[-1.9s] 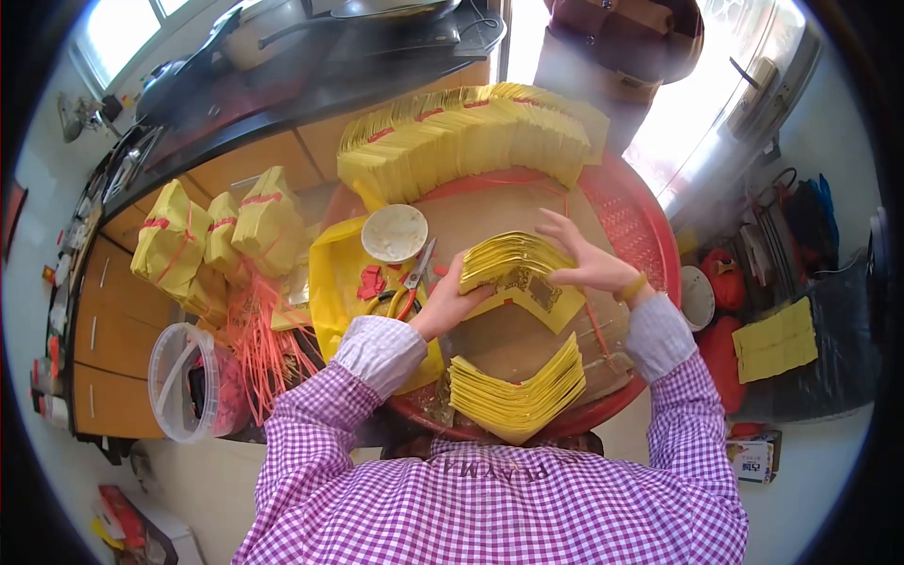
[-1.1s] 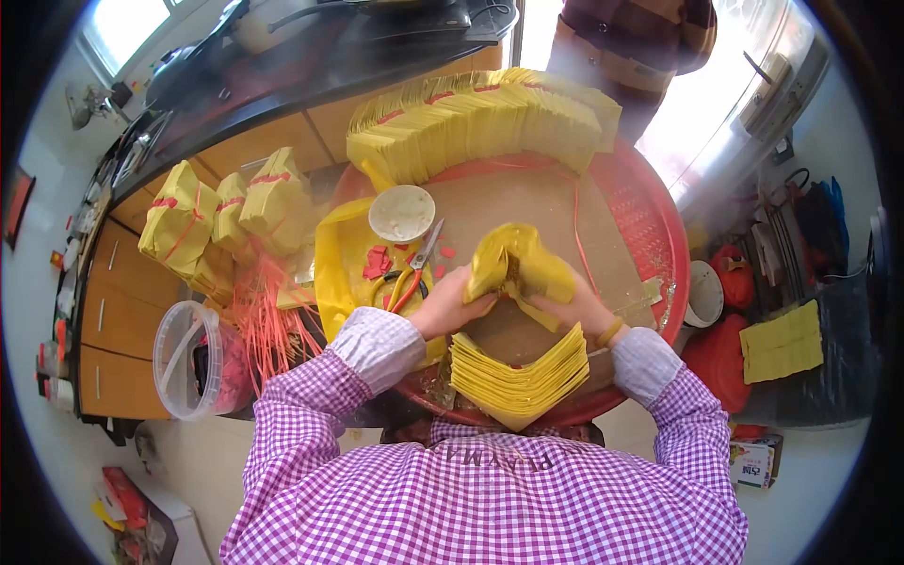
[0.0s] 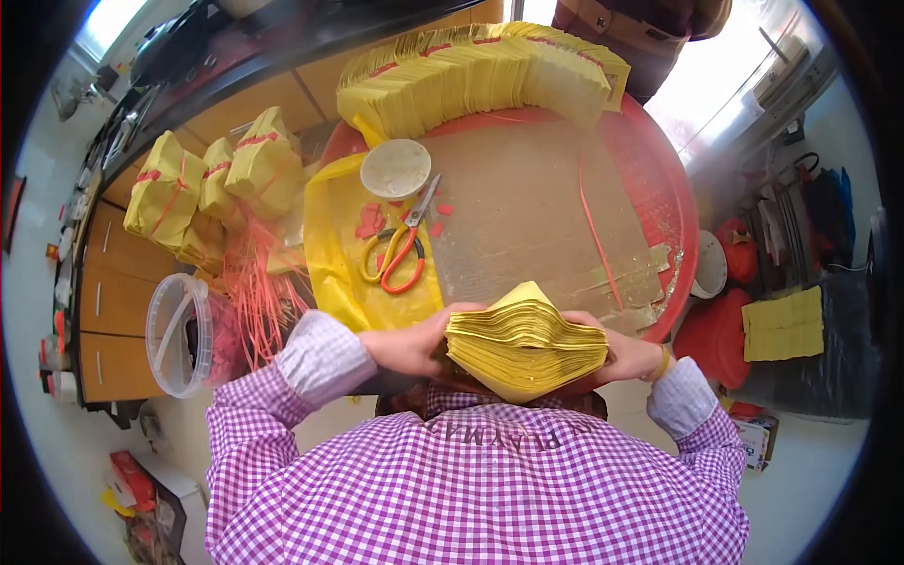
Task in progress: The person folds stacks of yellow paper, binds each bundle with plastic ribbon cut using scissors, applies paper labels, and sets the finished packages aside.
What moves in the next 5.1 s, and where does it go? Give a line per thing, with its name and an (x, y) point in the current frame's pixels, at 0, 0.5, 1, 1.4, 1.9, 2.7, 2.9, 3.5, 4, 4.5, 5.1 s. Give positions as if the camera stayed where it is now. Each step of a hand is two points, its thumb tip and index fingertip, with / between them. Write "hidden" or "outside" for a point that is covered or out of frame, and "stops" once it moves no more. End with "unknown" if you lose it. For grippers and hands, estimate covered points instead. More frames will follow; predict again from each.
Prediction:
stack of folded yellow paper: (527, 319) (523, 283) (517, 280) (521, 264) (526, 275) (534, 309) (544, 300) (517, 329) (508, 332) (513, 329) (519, 325)
stack of folded yellow paper: (525, 369) (521, 311) (510, 333) (521, 288) (524, 308) (532, 369) (539, 369) (525, 372) stops
scissors with orange and yellow handles: (410, 226) (410, 226) (410, 226) (410, 226) (410, 226) (410, 226) (410, 226) (412, 226) (419, 235) (417, 226) (459, 269)
left hand: (469, 351)/(492, 309) (487, 282)/(471, 263) (477, 348)/(473, 290) (479, 278)/(467, 252) (480, 308)/(475, 270) (522, 302)/(512, 252) (550, 309)/(524, 253) (396, 258)/(378, 245) (381, 258)/(378, 245) (376, 266)/(371, 250) (541, 212)/(550, 208)
right hand: (571, 361)/(554, 315) (556, 317)/(557, 280) (539, 354)/(548, 305) (559, 289)/(565, 256) (558, 316)/(567, 274) (536, 324)/(528, 283) (539, 320)/(540, 286) (531, 318)/(529, 286) (534, 310)/(531, 295) unknown

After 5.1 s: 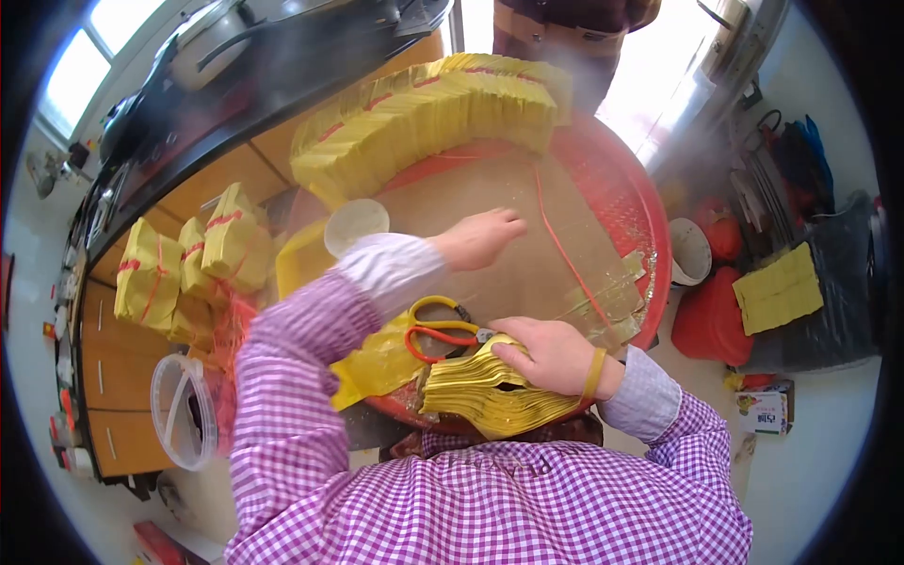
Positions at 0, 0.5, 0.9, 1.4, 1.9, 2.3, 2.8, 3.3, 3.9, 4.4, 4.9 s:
red plastic ribbon strip: (562, 251) (577, 248) (519, 409) (460, 415) (489, 299) (484, 330) (496, 320) (495, 318) (488, 328) (493, 336) (507, 337)
left hand: (501, 249)/(509, 244) (524, 266)/(522, 268) (420, 443)/(425, 444) (373, 389)/(369, 397) (477, 326)/(470, 331) (508, 304)/(501, 310) (486, 318)/(483, 322) (485, 315)/(485, 321) (491, 314)/(490, 322) (490, 332)/(488, 335) (503, 328)/(505, 333)
right hand: (501, 345)/(500, 324) (560, 262)/(530, 266) (627, 378)/(616, 402) (628, 353)/(620, 360) (500, 306)/(496, 318) (499, 320)/(490, 332) (500, 315)/(491, 319) (502, 314)/(493, 321) (500, 317)/(500, 324) (510, 322)/(517, 328) (519, 340)/(525, 348)

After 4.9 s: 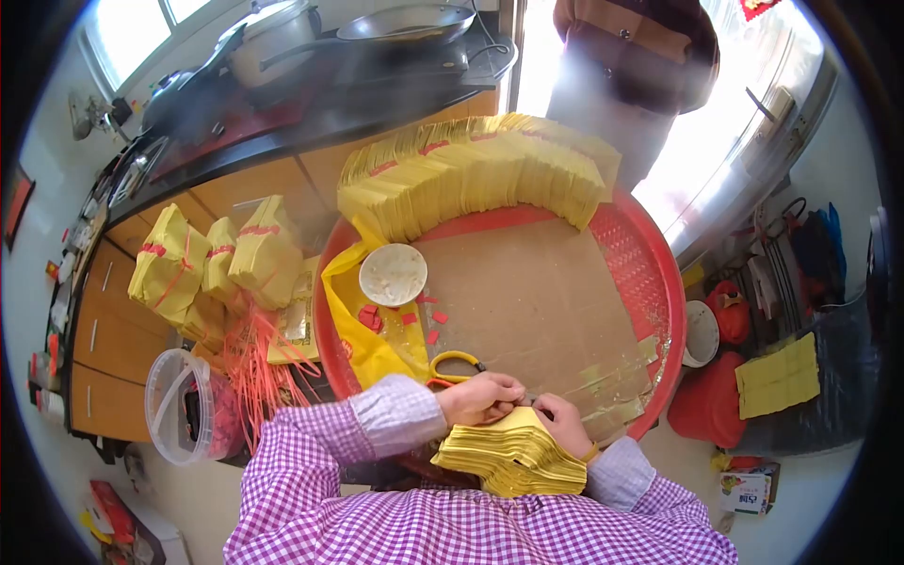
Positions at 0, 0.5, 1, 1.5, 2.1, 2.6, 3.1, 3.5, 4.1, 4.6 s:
stack of folded yellow paper: (514, 439) (507, 445) (510, 447) (511, 450) (509, 446) (514, 445) (513, 442) (504, 442) (510, 441) (514, 410)
stack of folded yellow paper: (525, 477) (517, 472) (516, 474) (515, 478) (517, 476) (519, 479) (519, 477) (515, 477) (519, 477) (513, 429)
red plastic ribbon strip: (520, 403) (521, 408) (536, 410) (520, 395) (516, 405) (518, 405) (514, 414) (504, 417) (512, 412) (514, 419)
left hand: (521, 396)/(523, 402) (509, 396)/(511, 403) (507, 408)/(505, 413) (507, 407)/(505, 415) (515, 396)/(514, 391) (509, 412)/(506, 410) (519, 399)/(520, 407) (514, 405)/(517, 411) (474, 435)/(486, 425) (470, 398)/(467, 386)
right hand: (533, 409)/(537, 417) (538, 391)/(538, 405) (553, 400)/(541, 404) (521, 408)/(517, 409) (520, 406)/(519, 412) (525, 407)/(524, 408) (521, 412)/(521, 399) (522, 405)/(523, 400) (555, 446)/(550, 416) (557, 409)/(556, 387)

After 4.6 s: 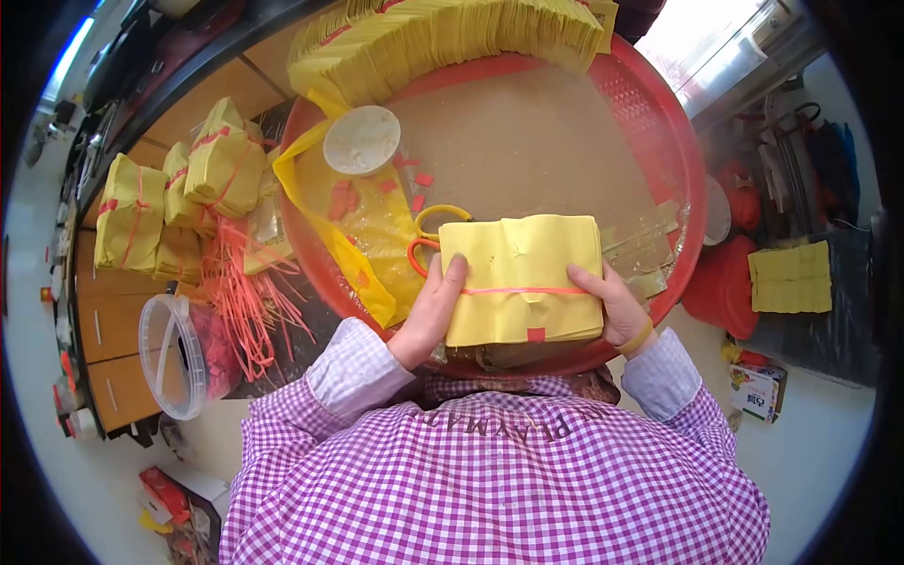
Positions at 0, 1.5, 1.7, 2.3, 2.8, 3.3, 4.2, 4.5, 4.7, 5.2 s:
stack of folded yellow paper: (521, 278) (556, 192) (553, 197) (547, 202) (563, 163) (565, 173) (193, 105) (162, 161) (162, 154) (155, 163)
red plastic ribbon strip: (523, 291) hidden hidden hidden hidden hidden hidden hidden hidden (161, 166)
left hand: (467, 268)/(463, 255) (511, 160)/(520, 134) (513, 162)/(532, 136) (484, 125)/(505, 122) (513, 73)/(512, 71) (547, 164)/(539, 112) (158, 158)/(139, 145) (141, 172)/(123, 186) (152, 163)/(123, 158) (311, 96)/(292, 74)
right hand: (573, 277)/(568, 250) (572, 171)/(565, 145) (566, 174)/(555, 149) (573, 214)/(583, 147) (607, 197)/(599, 107) (603, 200)/(600, 123) (601, 241)/(590, 198) (558, 260)/(542, 228) (574, 254)/(558, 221) (636, 56)/(626, 27)

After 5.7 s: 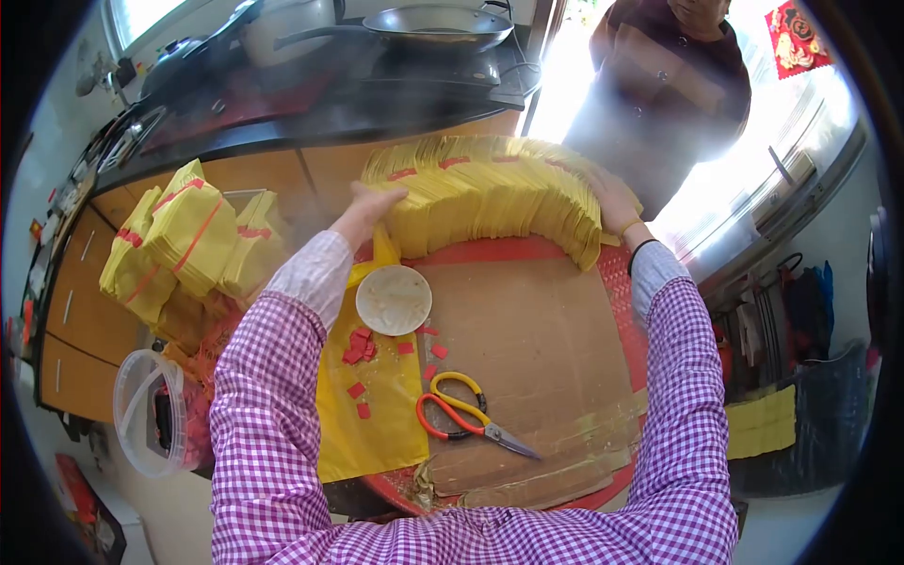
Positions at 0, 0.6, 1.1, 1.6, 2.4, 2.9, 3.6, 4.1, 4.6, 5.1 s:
long row of folded yellow paper: (487, 192) (486, 190) (527, 204) stops
stack of folded yellow paper: hidden (561, 217) (589, 275) (599, 277) (595, 287) (589, 315) (537, 391) (548, 423) (545, 431) (523, 506)
left hand: (406, 188)/(368, 189) (423, 177)/(380, 169) (472, 175)/(452, 158) (495, 358)/(516, 330) (468, 403)/(472, 367) (510, 451)/(515, 396) (505, 414)/(500, 361) (517, 463)/(521, 414) (520, 534)/(545, 501) (538, 519)/(524, 480)
right hand: (592, 196)/(580, 167) (582, 220)/(569, 175) (610, 274)/(614, 231) (623, 290)/(638, 251) (620, 293)/(630, 265) (621, 332)/(623, 304) (567, 429)/(568, 389) (614, 441)/(568, 415) (578, 371)/(551, 400) (528, 536)/(519, 519)

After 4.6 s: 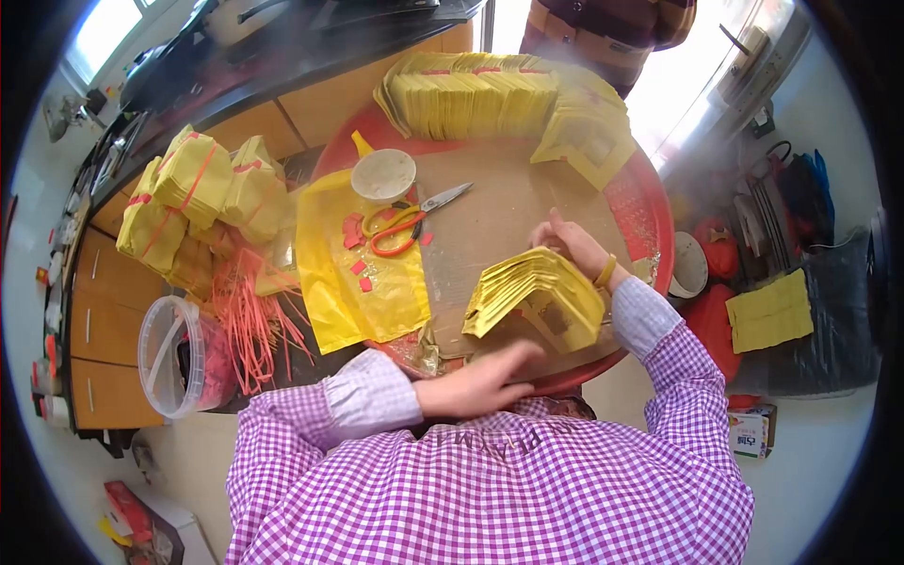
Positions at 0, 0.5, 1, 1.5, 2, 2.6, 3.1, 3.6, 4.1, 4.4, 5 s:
stack of folded yellow paper: (537, 287) (526, 362) (514, 351) (514, 351) (514, 351) (514, 351) (514, 351) (514, 351) (514, 351) (514, 351) (511, 364)
stack of folded yellow paper: hidden hidden (576, 134) (572, 131) (570, 135) (538, 204) (523, 205) (506, 237) (504, 240) (520, 278) (514, 306)
left hand: (525, 387)/(543, 343) (537, 360)/(520, 329) (465, 262)/(459, 226) unknown
right hand: (551, 215)/(535, 252) (538, 396)/(527, 382) (597, 132)/(605, 100) (591, 140)/(596, 114) (593, 133)/(592, 113) (563, 234)/(564, 184) (550, 255)/(550, 204) (523, 277)/(521, 239) (539, 248)/(528, 249) (552, 292)/(538, 274) (555, 359)/(549, 314)

